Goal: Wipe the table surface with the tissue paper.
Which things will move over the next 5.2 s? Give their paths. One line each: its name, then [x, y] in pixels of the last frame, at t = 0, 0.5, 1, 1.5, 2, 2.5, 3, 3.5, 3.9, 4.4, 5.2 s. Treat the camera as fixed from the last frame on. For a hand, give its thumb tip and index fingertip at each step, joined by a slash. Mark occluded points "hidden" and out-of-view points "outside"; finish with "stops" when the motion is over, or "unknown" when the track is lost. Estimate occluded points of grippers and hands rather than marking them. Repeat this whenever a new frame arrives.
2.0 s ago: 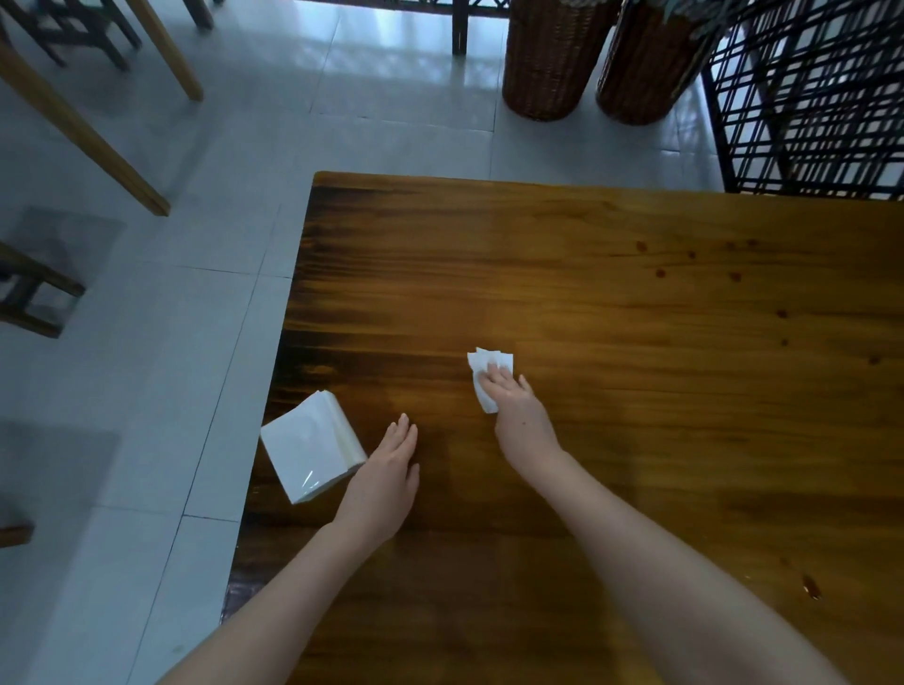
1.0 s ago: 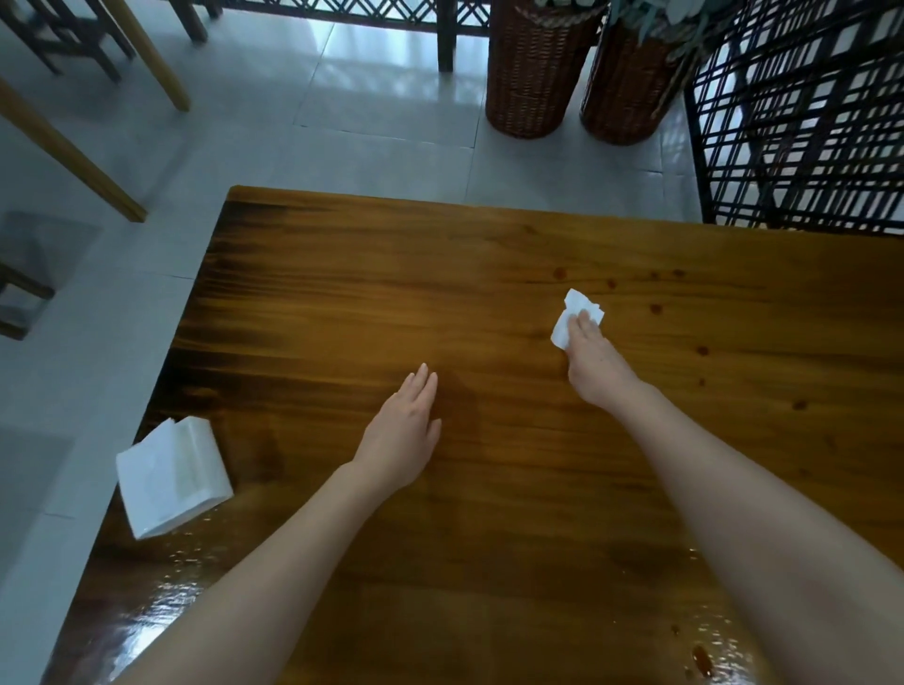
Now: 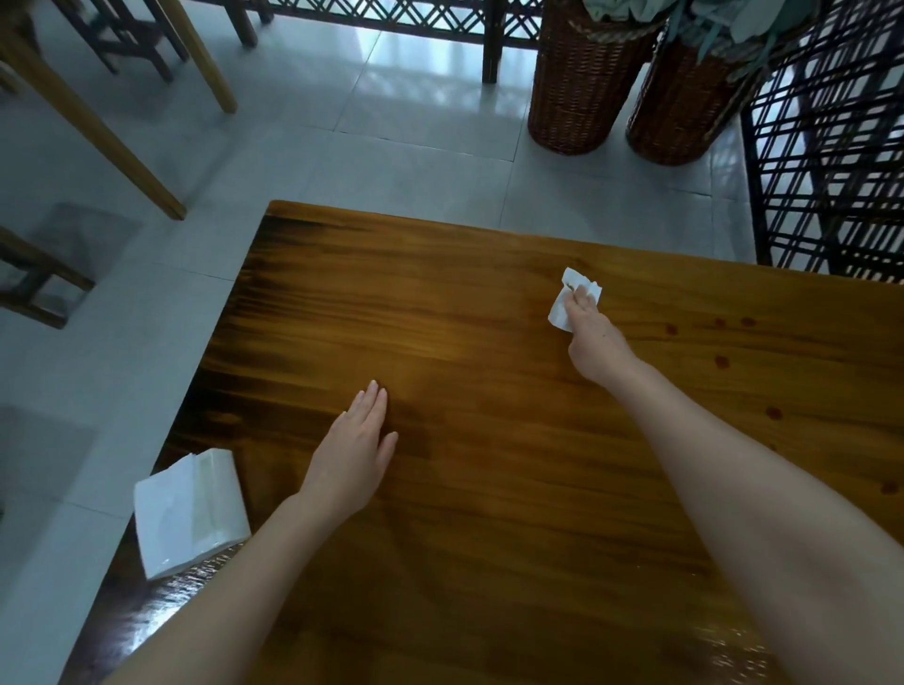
white tissue, crumpled: [572, 297] [426, 267] [441, 253] [534, 265] [409, 275] [417, 264] [602, 295] [524, 265] [631, 295] [689, 324] [726, 315]
left hand: [396, 424]/[380, 377] [382, 418]/[385, 378] [377, 420]/[387, 381] [376, 418]/[386, 378] [377, 420]/[387, 377] [371, 419]/[385, 373] [373, 424]/[383, 378] [373, 419]/[382, 375] [376, 426]/[383, 377] [373, 427]/[379, 376] [423, 419]/[419, 371]
right hand: [591, 340]/[573, 283] [438, 310]/[422, 260] [464, 292]/[441, 246] [567, 301]/[535, 254] [439, 298]/[395, 258] [439, 293]/[410, 249] [620, 317]/[605, 286] [542, 295]/[520, 251] [646, 333]/[635, 281] [707, 343]/[691, 325] [738, 328]/[730, 320]

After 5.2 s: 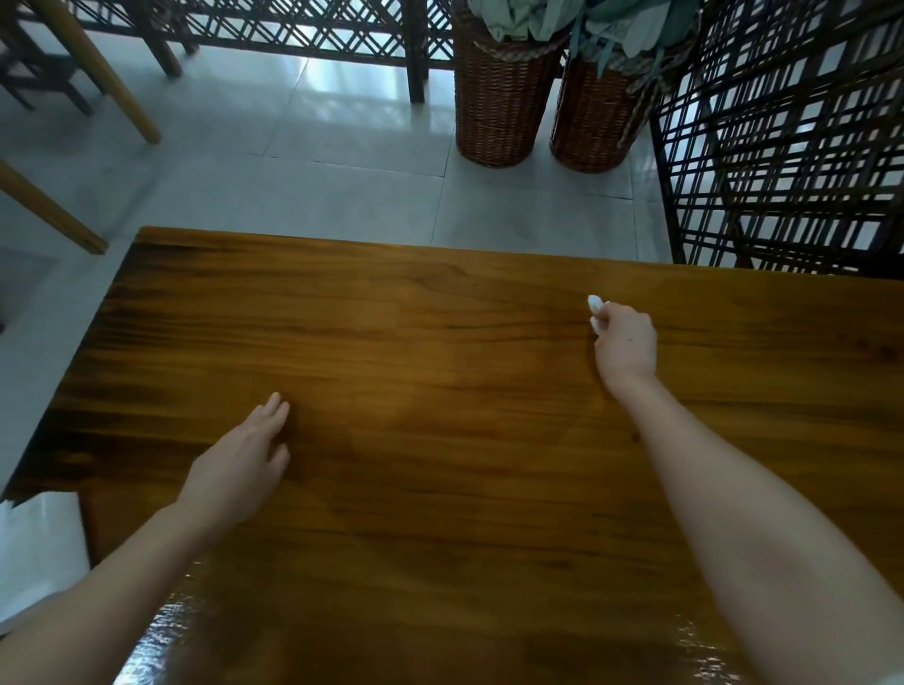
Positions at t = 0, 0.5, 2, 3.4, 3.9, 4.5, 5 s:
white tissue, crumpled: [595, 311] [525, 314] [542, 304] [573, 371] [633, 412] [665, 456] [511, 541]
left hand: [287, 440]/[285, 390] [449, 410]/[444, 362] [435, 422]/[446, 381] [431, 427]/[446, 383] [431, 426]/[449, 381] [443, 440]/[446, 386] [440, 542]/[443, 481]
right hand: [606, 322]/[600, 315] [542, 330]/[528, 325] [553, 309]/[543, 314] [579, 385]/[572, 384] [639, 430]/[630, 421] [673, 474]/[666, 462] [521, 563]/[506, 568]

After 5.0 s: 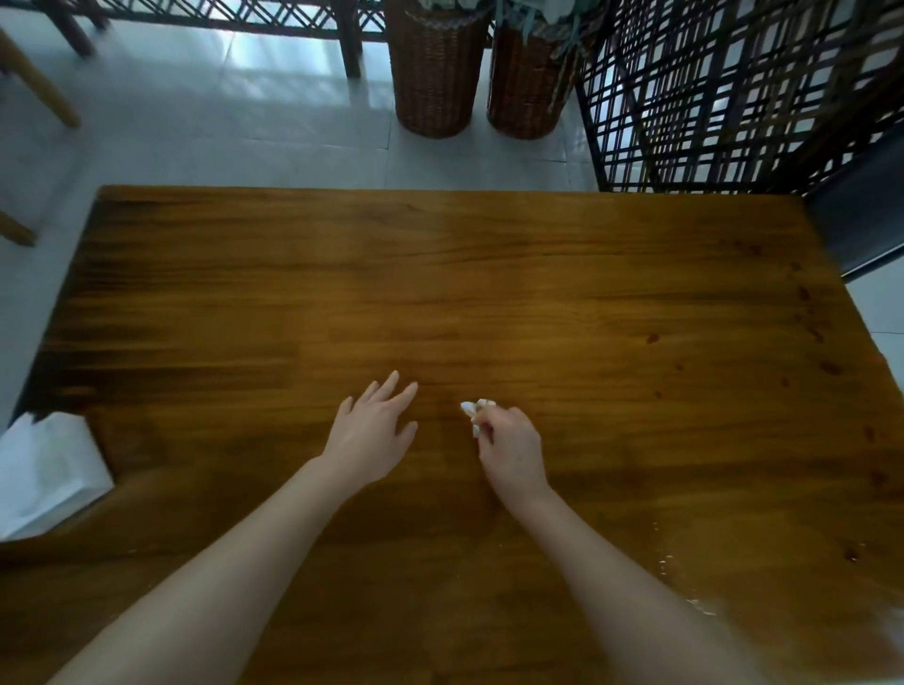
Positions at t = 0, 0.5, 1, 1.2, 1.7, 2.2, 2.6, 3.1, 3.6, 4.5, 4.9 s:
white tissue, crumpled: [475, 411] [564, 418] [438, 437] [487, 451] [518, 537] [602, 543] [566, 591] [539, 599] [551, 598] [610, 576] [619, 553]
left hand: [417, 416]/[415, 372] [402, 479]/[404, 435] [381, 482]/[405, 438] [379, 484]/[404, 438] [387, 493]/[404, 441] [419, 544]/[432, 486] [433, 588]/[438, 526] [431, 581]/[437, 525] [425, 581]/[437, 525] [412, 578]/[438, 527] [492, 541]/[511, 491]
right hand: [484, 427]/[473, 431] [569, 435]/[562, 434] [444, 450]/[434, 450] [502, 465]/[489, 470] [520, 562]/[509, 562] [614, 563]/[603, 572] [573, 600]/[569, 624] [593, 631]/[533, 588] [575, 628]/[544, 601] [619, 581]/[605, 570] [630, 554]/[611, 550]

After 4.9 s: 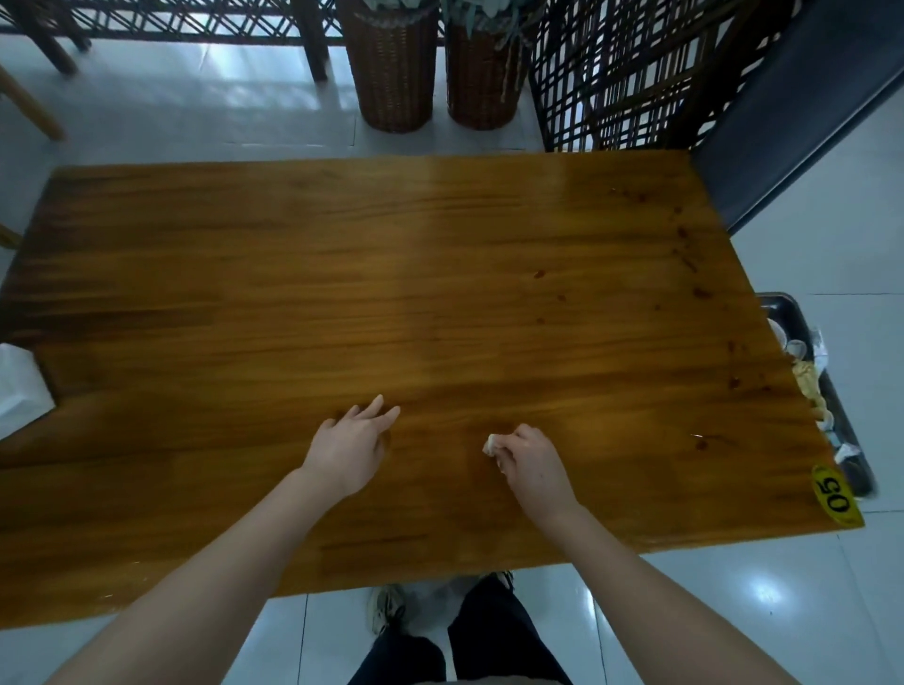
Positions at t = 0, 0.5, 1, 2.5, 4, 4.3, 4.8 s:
white tissue, crumpled: [492, 446] [532, 373] [560, 305] [532, 287] [678, 426] [728, 432] [675, 451]
left hand: [376, 435]/[398, 397] [444, 373]/[450, 340] [470, 335]/[468, 304] [484, 322]/[485, 293] [548, 390]/[550, 353] [574, 411]/[576, 373] [592, 426]/[595, 389]
right hand: [500, 445]/[487, 445] [538, 371]/[532, 382] [564, 300]/[560, 308] [540, 288]/[533, 282] [690, 433]/[681, 422] [739, 436]/[730, 438] [691, 459]/[679, 448]

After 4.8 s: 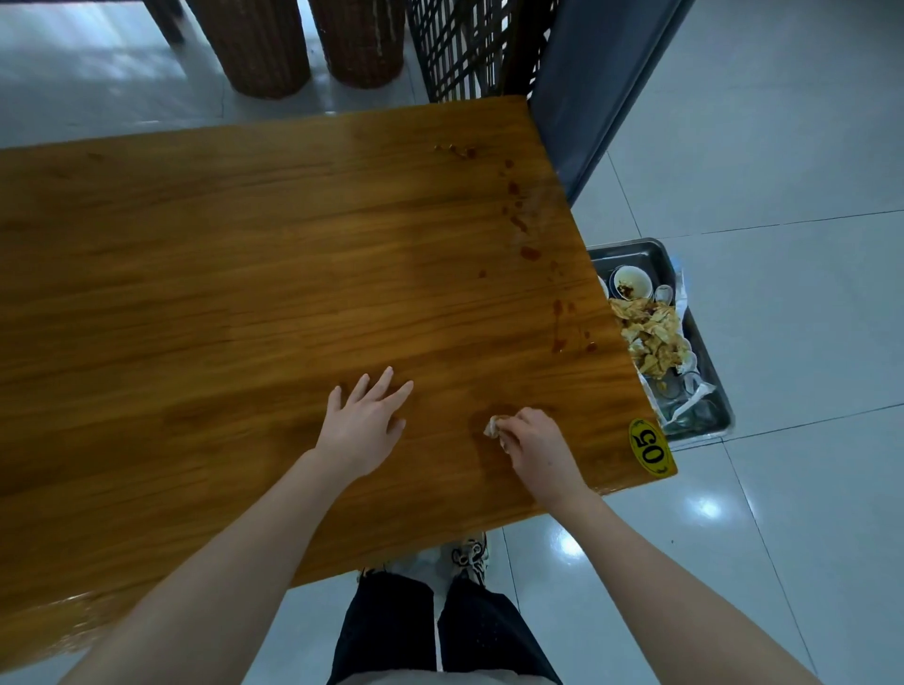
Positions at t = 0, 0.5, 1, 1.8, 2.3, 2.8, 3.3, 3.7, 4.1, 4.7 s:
white tissue, crumpled: [493, 428] [512, 397] [534, 386] [535, 352] [579, 330] [579, 321] [549, 318] [575, 312] [664, 328] hidden
left hand: [405, 414]/[410, 373] [403, 416]/[413, 377] [403, 393]/[413, 365] [439, 389]/[451, 356] [444, 385]/[451, 353] [454, 382]/[454, 351] [447, 396]/[453, 353] [437, 392]/[450, 347] [503, 361]/[509, 319] [540, 353]/[537, 310]
right hand: [506, 434]/[498, 424] [522, 398]/[512, 399] [547, 391]/[536, 390] [542, 354]/[534, 361] [585, 332]/[577, 338] [583, 317]/[581, 318] [551, 314]/[554, 309] [583, 308]/[580, 307] [669, 332]/[669, 330] [701, 308]/[697, 302]

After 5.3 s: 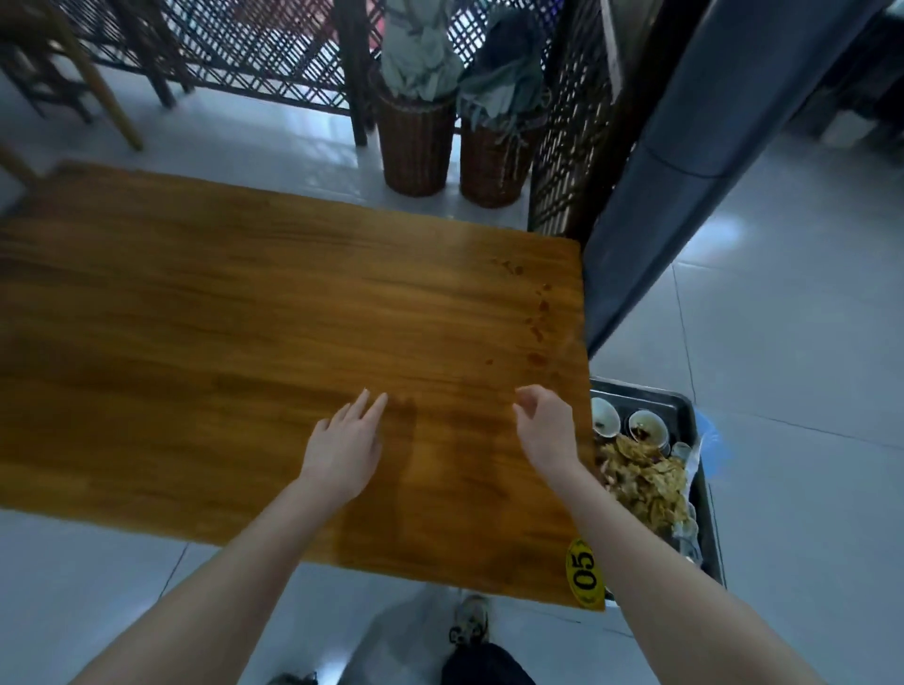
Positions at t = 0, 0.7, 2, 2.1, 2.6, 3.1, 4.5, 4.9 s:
left hand: [379, 429]/[383, 380] outside outside outside outside outside outside outside
right hand: [517, 403]/[517, 388] [115, 426]/[115, 400] outside outside outside outside [104, 381]/[112, 358] [69, 394]/[76, 392]

